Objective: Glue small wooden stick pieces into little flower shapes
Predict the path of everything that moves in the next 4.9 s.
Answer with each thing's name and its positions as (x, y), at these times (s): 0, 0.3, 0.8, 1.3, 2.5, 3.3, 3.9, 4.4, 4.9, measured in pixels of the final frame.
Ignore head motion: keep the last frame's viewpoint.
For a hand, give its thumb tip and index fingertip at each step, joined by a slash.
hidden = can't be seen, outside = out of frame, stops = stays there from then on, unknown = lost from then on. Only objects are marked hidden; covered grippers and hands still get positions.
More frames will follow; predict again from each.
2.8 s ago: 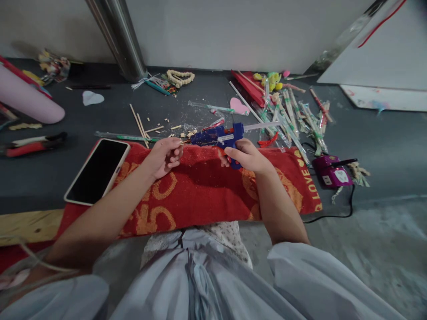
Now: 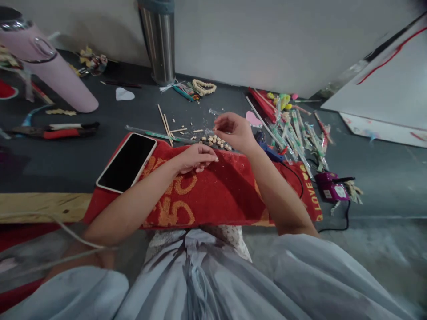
small wooden flower cluster: (216, 159) (216, 158) (215, 152) (216, 147) stops
tiny cut wooden stick piece: (214, 130) (223, 143) (224, 146) (218, 145) hidden hidden hidden hidden hidden
left hand: (221, 162)/(215, 163) (220, 161)/(215, 159) (217, 156)/(213, 154) (221, 151)/(213, 149) (222, 152)/(211, 151) (214, 151)/(212, 153) (216, 148)/(211, 148) stops
right hand: (213, 133)/(214, 126) (224, 145)/(226, 140) (223, 146)/(222, 146) (218, 149)/(215, 144) (218, 149)/(216, 148) stops

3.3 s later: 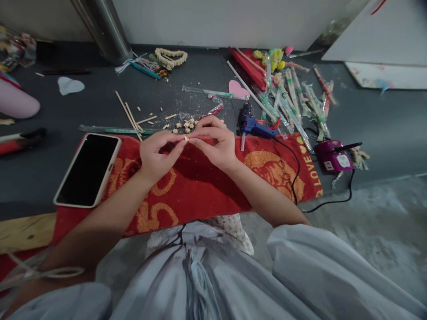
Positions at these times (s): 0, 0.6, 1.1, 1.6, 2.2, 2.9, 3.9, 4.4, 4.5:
left hand: (185, 141)/(184, 144) (187, 138)/(182, 138) (188, 136)/(184, 137) (187, 138)/(184, 141) (185, 142)/(189, 137) (186, 142)/(190, 139) (185, 142)/(189, 141) (184, 140)/(185, 137) (183, 139)/(186, 137)

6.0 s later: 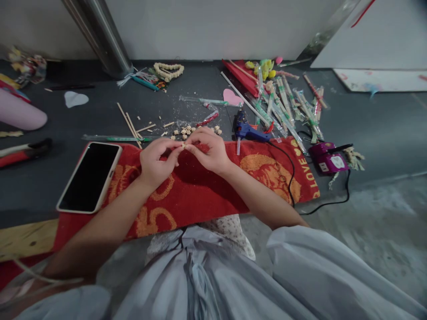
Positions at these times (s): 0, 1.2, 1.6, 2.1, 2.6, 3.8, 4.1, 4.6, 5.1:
left hand: (181, 148)/(182, 146) (183, 146)/(185, 141) (181, 141)/(179, 143) (185, 145)/(181, 147) (177, 138)/(171, 142) (184, 146)/(180, 148) stops

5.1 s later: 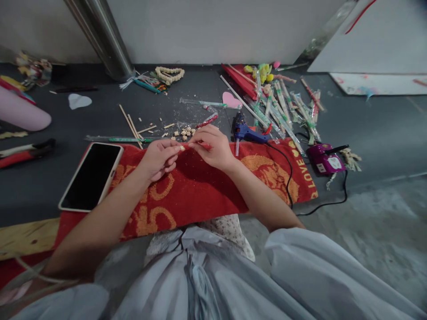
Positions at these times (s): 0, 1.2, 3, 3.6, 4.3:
blue hot glue gun: (244, 131) (244, 131) (256, 93) (222, 111) (196, 126)
small wooden flower cluster: (183, 148) (181, 148) (179, 145) (170, 138) (185, 151)
left hand: (185, 148)/(181, 150) (183, 150)/(180, 150) (180, 148)/(178, 148) (171, 138)/(168, 140) (191, 152)/(182, 153)
right hand: (189, 142)/(189, 146) (202, 133)/(199, 138) (248, 104)/(244, 102) (219, 124)/(217, 134) (183, 155)/(186, 135)

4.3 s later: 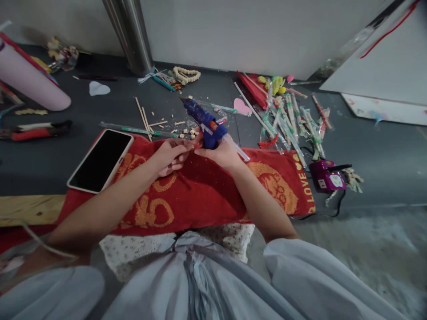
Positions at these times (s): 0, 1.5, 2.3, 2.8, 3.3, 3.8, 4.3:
blue hot glue gun: (207, 124) (216, 121) (212, 128) stops
small wooden flower cluster: (193, 147) (175, 126) (176, 130) stops
left hand: (199, 149)/(190, 149) (174, 129)/(171, 126) (175, 131)/(173, 128) stops
right hand: (190, 151)/(196, 132) (214, 140)/(212, 142) (210, 146)/(213, 152) (210, 147)/(213, 150) (211, 147)/(213, 151) (211, 146)/(213, 151) (212, 144)/(213, 147)

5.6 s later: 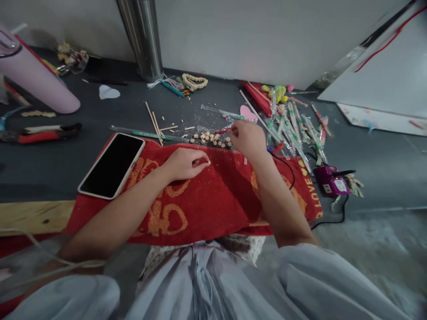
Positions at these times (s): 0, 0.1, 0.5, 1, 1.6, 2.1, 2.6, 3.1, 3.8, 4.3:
small wooden flower cluster: (209, 163) (209, 164) (209, 164) (209, 163) (207, 155) (205, 150) (210, 159) (209, 158) (207, 150) (209, 151)
tiny cut wooden stick piece: hidden hidden (184, 136) (191, 128) (212, 141) (216, 140) (218, 137) (215, 141) (212, 146) (212, 150)
left hand: (206, 165)/(207, 164) (206, 165)/(207, 164) (207, 165)/(207, 165) (207, 165)/(207, 164) (205, 157)/(205, 155) (203, 154)/(205, 150) (207, 161)/(207, 159) (206, 161)/(207, 158) (207, 152)/(204, 150) (208, 153)/(204, 151)
right hand: (232, 130)/(230, 133) (216, 131)/(215, 134) (187, 135)/(187, 135) (193, 129)/(190, 130) (212, 144)/(210, 141) (219, 139)/(213, 141) (220, 137)/(215, 139) (212, 142)/(213, 138) (215, 146)/(212, 149) (212, 149)/(207, 148)

